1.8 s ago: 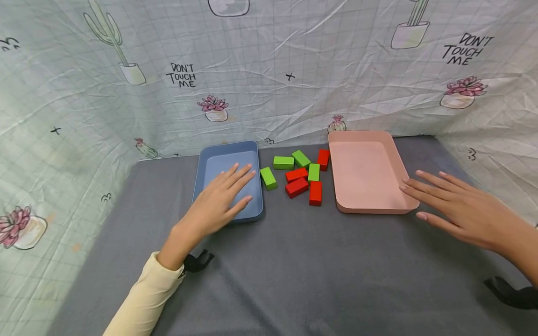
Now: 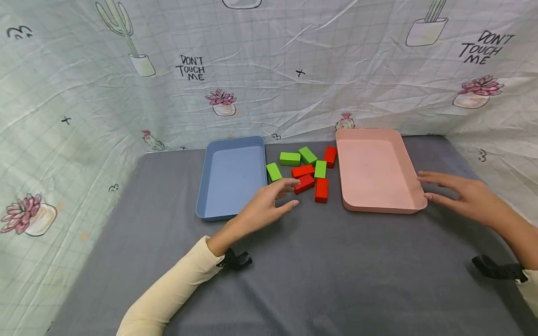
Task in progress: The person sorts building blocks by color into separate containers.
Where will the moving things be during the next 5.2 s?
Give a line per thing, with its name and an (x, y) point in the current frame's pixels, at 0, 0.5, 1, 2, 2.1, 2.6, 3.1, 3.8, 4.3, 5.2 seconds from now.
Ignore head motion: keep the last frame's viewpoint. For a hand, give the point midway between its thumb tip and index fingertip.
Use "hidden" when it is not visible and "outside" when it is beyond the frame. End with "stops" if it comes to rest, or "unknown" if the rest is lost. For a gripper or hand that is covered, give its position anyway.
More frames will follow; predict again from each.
red rectangular block: (321, 190) (321, 190) (321, 190) (328, 194) (328, 194) (329, 198) (329, 197) (330, 199) (330, 198) (328, 189)
left hand: (297, 194) (308, 189) (314, 185) (328, 195) (329, 197) (329, 198) (327, 198) (327, 199) (327, 199) (324, 190)

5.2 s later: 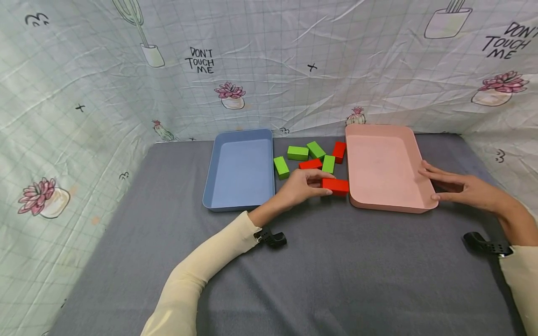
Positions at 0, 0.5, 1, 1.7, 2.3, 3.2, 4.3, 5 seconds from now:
red rectangular block: (335, 186) (336, 186) (338, 184) (349, 177) (362, 172) (369, 177) (377, 175) (383, 181)
left hand: (331, 187) (332, 187) (334, 184) (344, 177) (358, 171) (365, 176) (374, 175) (380, 177)

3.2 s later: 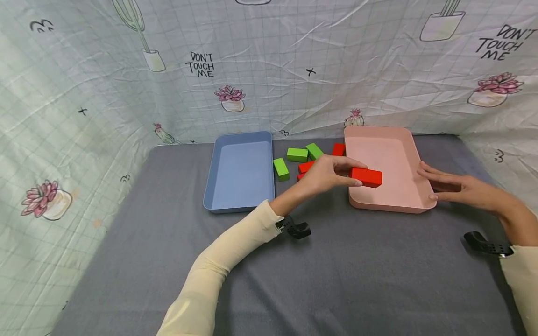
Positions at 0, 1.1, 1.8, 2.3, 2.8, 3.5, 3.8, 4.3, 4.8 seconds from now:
red rectangular block: (367, 177) (375, 176) (380, 181) (378, 172) (382, 169) (386, 174) (384, 179) (387, 181) (389, 181)
left hand: (362, 176) (372, 175) (377, 177) (375, 169) (379, 165) (384, 169) (382, 174) (386, 176) (388, 176)

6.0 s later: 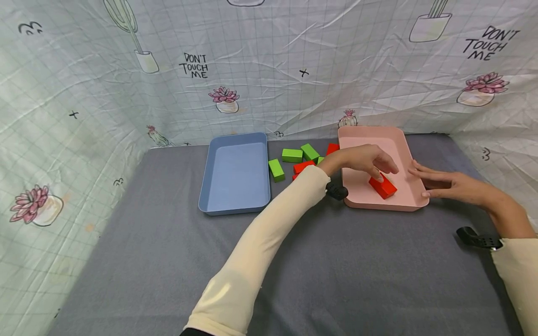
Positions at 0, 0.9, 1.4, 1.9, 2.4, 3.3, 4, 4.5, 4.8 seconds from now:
red rectangular block: (306, 179) (306, 179) (306, 179) (306, 179) (306, 179) (304, 182) (313, 189) (314, 196) (317, 201)
left hand: (387, 177) (373, 177) (353, 176) (330, 183) (311, 179) (307, 181) (310, 189) (316, 196) (319, 196)

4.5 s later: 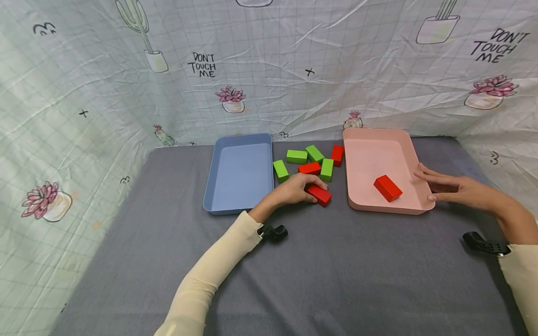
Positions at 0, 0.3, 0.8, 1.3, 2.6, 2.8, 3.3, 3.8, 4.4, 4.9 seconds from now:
red rectangular block: (319, 194) (321, 198) (322, 193) (327, 190) (335, 186) (336, 184) (338, 182) (340, 183) (342, 180) (351, 181)
left hand: (320, 196) (323, 197) (324, 195) (329, 192) (338, 186) (341, 185) (342, 185) (344, 184) (347, 183) (356, 183)

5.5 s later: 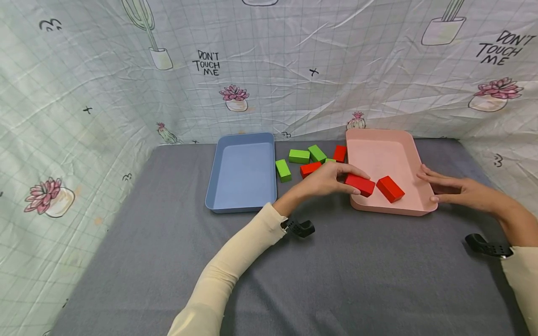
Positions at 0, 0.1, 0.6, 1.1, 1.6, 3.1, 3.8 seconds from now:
red rectangular block: (360, 185) (360, 185) (363, 184) (363, 179) (363, 178) (364, 178) (371, 176)
left hand: (363, 186) (363, 186) (364, 184) (363, 180) (363, 178) (365, 178) (371, 176)

